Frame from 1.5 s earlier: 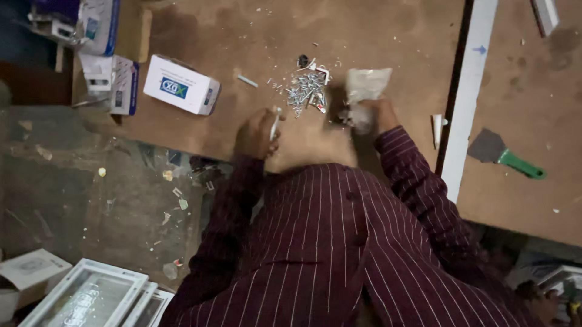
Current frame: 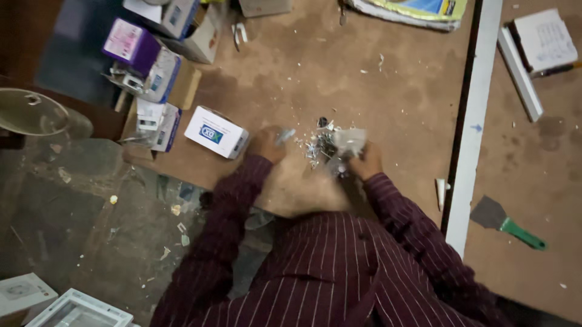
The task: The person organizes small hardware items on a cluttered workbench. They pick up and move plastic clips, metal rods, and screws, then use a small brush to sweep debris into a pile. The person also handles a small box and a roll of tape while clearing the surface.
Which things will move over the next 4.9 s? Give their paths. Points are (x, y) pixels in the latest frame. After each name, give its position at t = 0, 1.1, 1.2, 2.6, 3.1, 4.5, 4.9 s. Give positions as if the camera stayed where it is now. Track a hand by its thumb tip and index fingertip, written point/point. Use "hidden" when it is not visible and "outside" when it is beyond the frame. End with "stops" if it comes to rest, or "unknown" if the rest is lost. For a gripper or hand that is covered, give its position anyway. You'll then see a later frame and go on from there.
small clear plastic bag of screws: (347, 147) (327, 135) (323, 135) outside hidden hidden hidden
small white plastic piece: (285, 136) hidden hidden (358, 173) stops
left hand: (280, 141)/(283, 129) (334, 143)/(336, 145) (332, 144)/(334, 142) outside outside outside (188, 7)/outside
right hand: (347, 149)/(349, 143) (328, 157)/(331, 132) (328, 159)/(331, 131) (396, 197)/(408, 173) (409, 202)/(423, 183) (413, 206)/(425, 188) (406, 204)/(414, 185)

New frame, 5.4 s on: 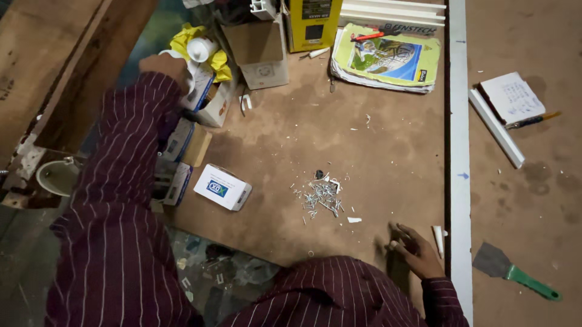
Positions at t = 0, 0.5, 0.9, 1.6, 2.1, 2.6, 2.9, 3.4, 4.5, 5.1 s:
left hand: (181, 86)/(180, 76) (169, 60)/(172, 58) (184, 67)/(183, 61) (196, 85)/(185, 77) (196, 91)/(189, 82) (197, 96)/(181, 86) (196, 95)/(181, 83) (195, 109)/(177, 103) (289, 188)/(287, 185) (320, 175)/(318, 159)
right hand: (394, 244)/(398, 224) (395, 246)/(400, 227) (392, 244)/(398, 226) (388, 242)/(394, 226) (390, 239)/(396, 220) (395, 235)/(402, 216) (402, 238)/(414, 221) (403, 239)/(410, 222) stops

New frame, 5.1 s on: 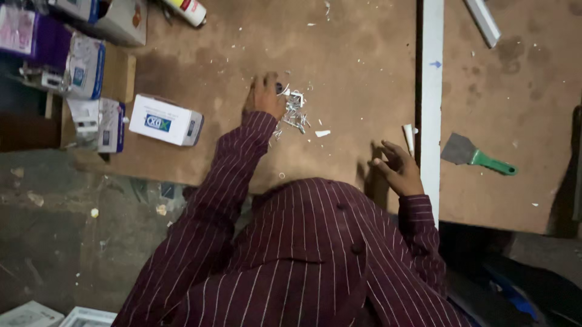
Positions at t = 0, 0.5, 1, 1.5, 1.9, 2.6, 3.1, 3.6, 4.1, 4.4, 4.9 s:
small black round part: (278, 88) (290, 109) (263, 121) (236, 136) (240, 133) (236, 135) (252, 127) (306, 95) (315, 99) (320, 102) (331, 107)
left hand: (280, 98)/(276, 77) (295, 109)/(293, 103) (280, 122)/(270, 115) (248, 132)/(239, 126) (249, 130)/(239, 125) (245, 132)/(236, 128) (264, 127)/(256, 119) (312, 100)/(312, 85) (316, 101)/(314, 99) (312, 100)/(307, 95) (356, 119)/(350, 111)
right hand: (376, 161)/(383, 142) (375, 160)/(382, 141) (334, 128)/(338, 115) (294, 126)/(294, 103) (303, 122)/(299, 106) (301, 119)/(306, 111) (381, 108)/(376, 111) (384, 128)/(384, 134) (380, 144)/(380, 144) (380, 144)/(380, 147) (385, 135)/(381, 144)

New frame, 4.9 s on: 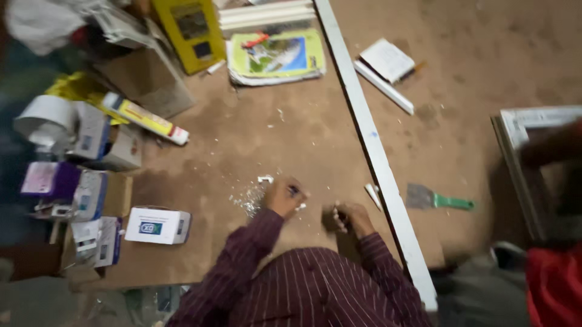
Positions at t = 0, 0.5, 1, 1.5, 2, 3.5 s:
small black round part: (293, 191) (287, 200) (257, 205) (242, 193) (306, 203) (139, 212)
left hand: (308, 195)/(302, 190) (304, 204)/(299, 202) (273, 205)/(268, 204) (258, 192)/(254, 192) (311, 208)/(308, 204) (158, 325)/(163, 316)
right hand: (339, 204)/(338, 212) (335, 203)/(334, 201) (332, 194)/(334, 196) (335, 192)/(329, 193) (323, 185)/(322, 187) (130, 195)/(125, 212)

